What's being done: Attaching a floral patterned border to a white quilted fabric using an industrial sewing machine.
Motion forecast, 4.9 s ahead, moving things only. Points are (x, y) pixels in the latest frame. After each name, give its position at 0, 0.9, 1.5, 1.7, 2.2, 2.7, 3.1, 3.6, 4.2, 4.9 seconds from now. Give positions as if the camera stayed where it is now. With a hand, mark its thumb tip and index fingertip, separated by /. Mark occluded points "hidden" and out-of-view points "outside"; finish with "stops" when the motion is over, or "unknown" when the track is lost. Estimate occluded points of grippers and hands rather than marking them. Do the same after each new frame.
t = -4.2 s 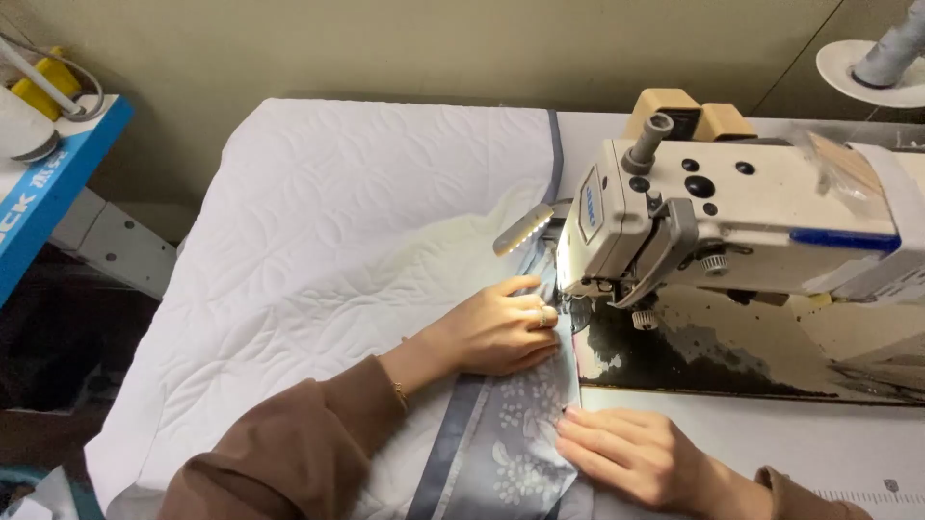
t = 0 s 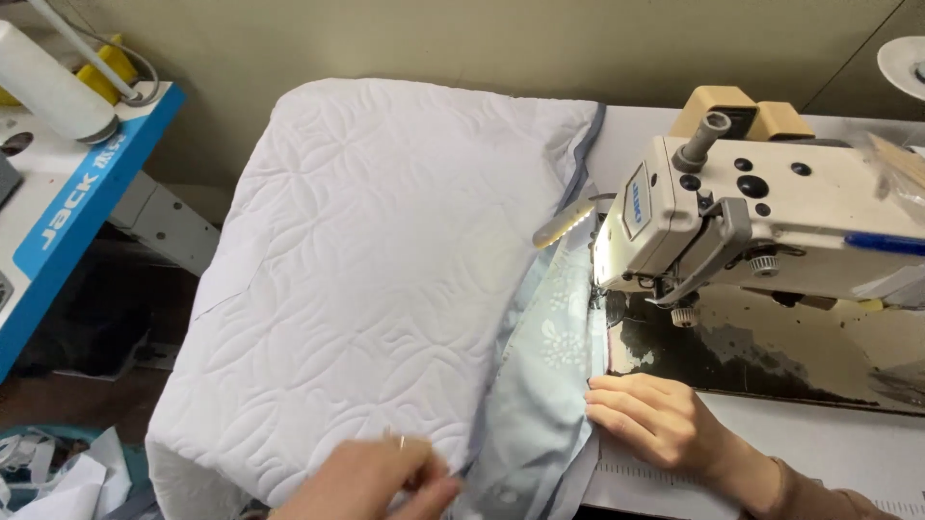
white quilted fabric: (383, 274) (389, 227) (378, 218) (375, 215) (368, 233) (374, 265) (368, 250) (373, 240) (371, 246) (353, 316)
blue-grey floral border strip: (542, 376) (546, 341) (536, 327) (539, 325) (539, 326) (545, 341) (545, 334) (547, 324) (543, 338) (541, 359)
left hand: (472, 458)/(454, 460) (585, 269)/(573, 256) (578, 212)/(571, 200) (587, 208)/(568, 192) (538, 262)/(496, 255) (526, 330)/(516, 326) (594, 273)/(587, 243) (599, 247)/(585, 225) (571, 242)/(541, 197) (487, 475)/(468, 481)
right hand: (603, 419)/(592, 412) (595, 406)/(606, 412) (583, 376)/(597, 344) (586, 368)/(599, 338) (598, 355)/(602, 320) (592, 387)/(588, 378) (603, 378)/(598, 374) (610, 351)/(603, 347) (617, 344)/(610, 328) (603, 412)/(593, 412)

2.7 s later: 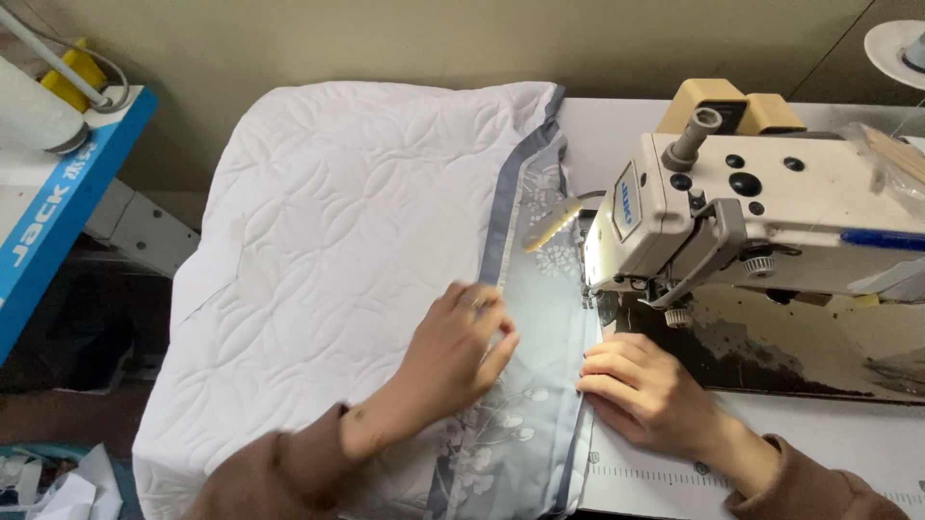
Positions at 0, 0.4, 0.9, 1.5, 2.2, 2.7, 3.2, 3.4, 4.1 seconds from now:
white quilted fabric: (354, 274) (349, 257) (354, 246) (352, 253) (334, 328) (340, 290) (342, 257) (342, 252) (328, 290)
blue-grey floral border strip: (535, 347) (535, 338) (537, 327) (533, 342) (531, 365) (535, 350) (535, 331) (538, 324) (532, 343)
left hand: (515, 336)/(504, 332) (583, 272)/(575, 241) (588, 246)/(574, 223) (559, 242)/(527, 196) (478, 488)/(459, 495) (588, 279)/(571, 255) (589, 245)/(569, 227) (570, 207)/(558, 206) (481, 346)/(447, 370)
right hand: (584, 393)/(580, 384) (595, 384)/(590, 380) (602, 354)/(594, 351) (609, 347)/(601, 331) (596, 418)/(586, 419) (601, 441)/(589, 430) (602, 382)/(591, 369) (599, 362)/(591, 343) (629, 485)/(620, 484)

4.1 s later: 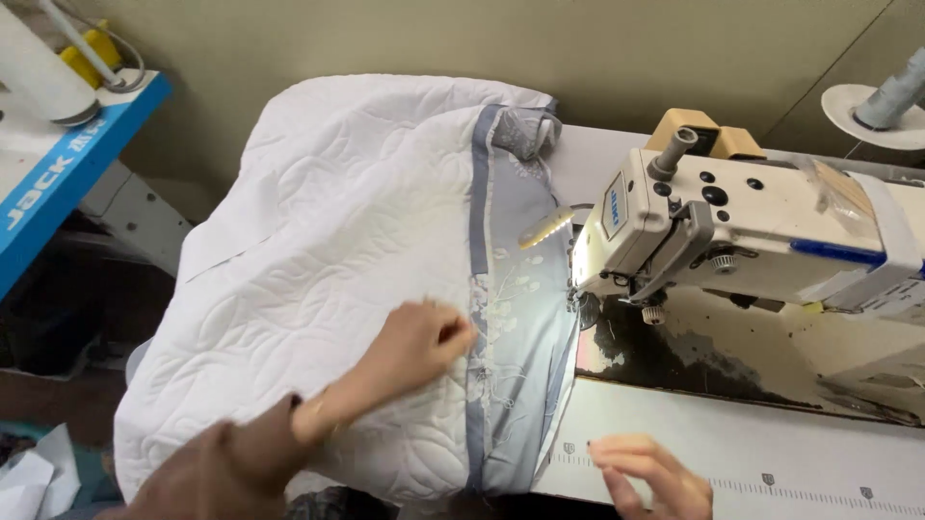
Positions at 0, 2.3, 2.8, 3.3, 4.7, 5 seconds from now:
white quilted fabric: (340, 267) (314, 335) (320, 337) (328, 328) (334, 311) (334, 308)
blue-grey floral border strip: (523, 332) (514, 395) (480, 424) (459, 427) (445, 452) (441, 460)
left hand: (475, 333)/(443, 352) outside outside outside outside outside
right hand: (604, 459)/(596, 458) (529, 449)/(513, 438) (554, 441)/(555, 409) (522, 412)/(533, 402) (509, 469)/(521, 472) (480, 479)/(495, 477)

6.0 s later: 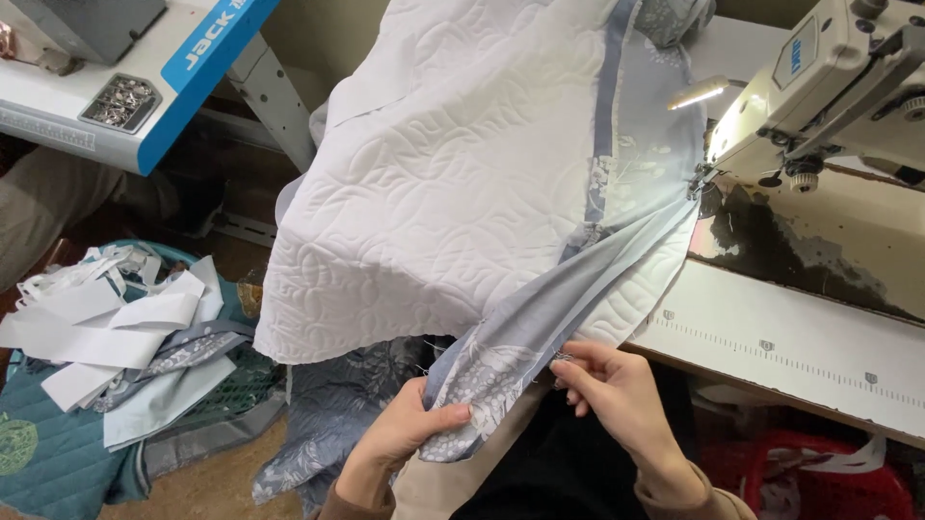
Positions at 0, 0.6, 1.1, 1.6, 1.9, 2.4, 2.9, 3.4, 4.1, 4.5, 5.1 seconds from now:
blue-grey floral border strip: (556, 296) (563, 299) (574, 309) (564, 318) (565, 317) (594, 302) (578, 333) (599, 304) (616, 288) (609, 287) (592, 330)
left hand: (471, 411)/(478, 392) (480, 415)/(490, 411) (505, 429)/(476, 451) (505, 460)/(490, 472) (502, 481)/(497, 483) (531, 486)/(535, 461) (533, 487)/(526, 478) (530, 488)/(529, 480) (534, 493)/(510, 490) (532, 498)/(486, 496) (505, 504)/(496, 478)
right hand: (557, 367)/(553, 362) (556, 386)/(552, 395) (506, 428)/(500, 402) (505, 457)/(500, 439) (500, 425)/(493, 430) (532, 340)/(536, 350) (566, 279)/(573, 272) (685, 188)/(688, 193) (538, 318)/(550, 320) (545, 338)/(555, 323) (611, 295)/(629, 298)

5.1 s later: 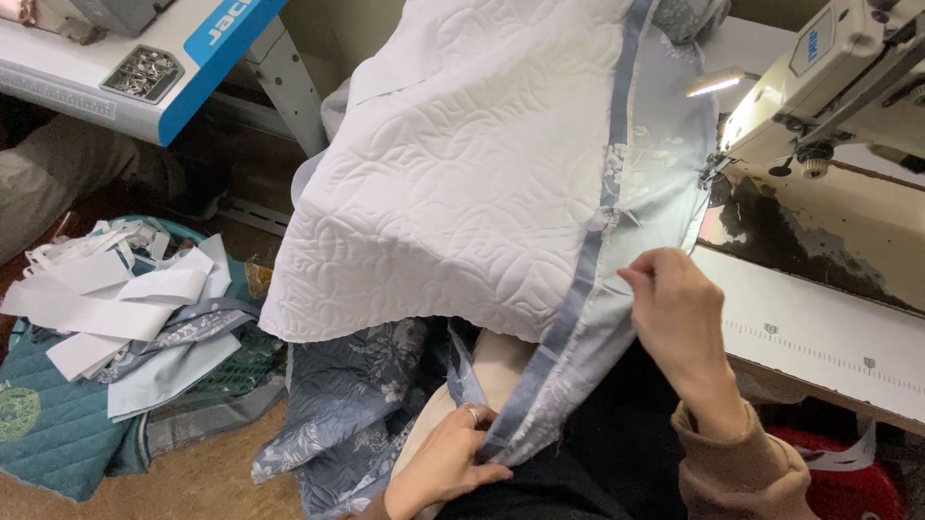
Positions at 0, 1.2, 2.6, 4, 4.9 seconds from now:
blue-grey floral border strip: (600, 311) (504, 311) (472, 368) (487, 349) (510, 355)
tangle of loose threads: hidden hidden hidden outside (573, 496)
left hand: (510, 474)/(501, 451) (267, 475)/(331, 386) outside/(317, 457) (469, 465)/(442, 457) (510, 476)/(478, 457)
right hand: (622, 272)/(638, 276) (515, 356)/(525, 337) outside outside (579, 472)/(576, 475)

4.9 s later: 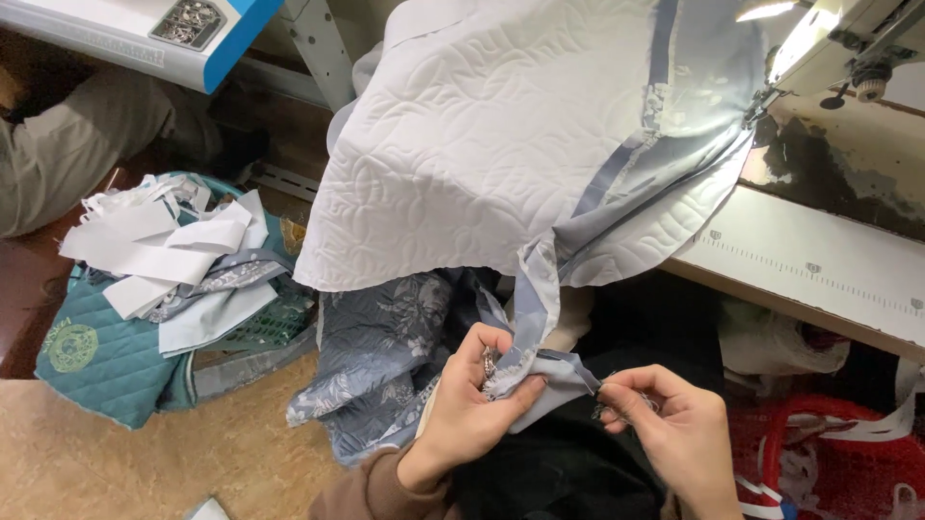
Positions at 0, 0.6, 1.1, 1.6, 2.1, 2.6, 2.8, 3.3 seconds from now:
blue-grey floral border strip: (542, 274) (563, 299) (561, 301) (567, 306) (615, 323) (618, 330) stops
tangle of loose threads: (600, 409) hidden hidden (634, 401) (619, 433) (649, 448) (658, 452) (684, 465)
left hand: (540, 381)/(509, 362) (573, 411)/(567, 393) (579, 413)/(575, 395) (584, 429)/(582, 415) (550, 480)/(572, 445) (548, 497)/(577, 448) (538, 502)/(577, 449) (541, 492)/(577, 444)
right hand: (606, 387)/(603, 391) (594, 417)/(598, 399) (591, 408)/(592, 406) (651, 384)/(649, 398) (618, 423)/(619, 423) (597, 447)/(576, 412) (590, 446)/(586, 442) (704, 457)/(702, 464)

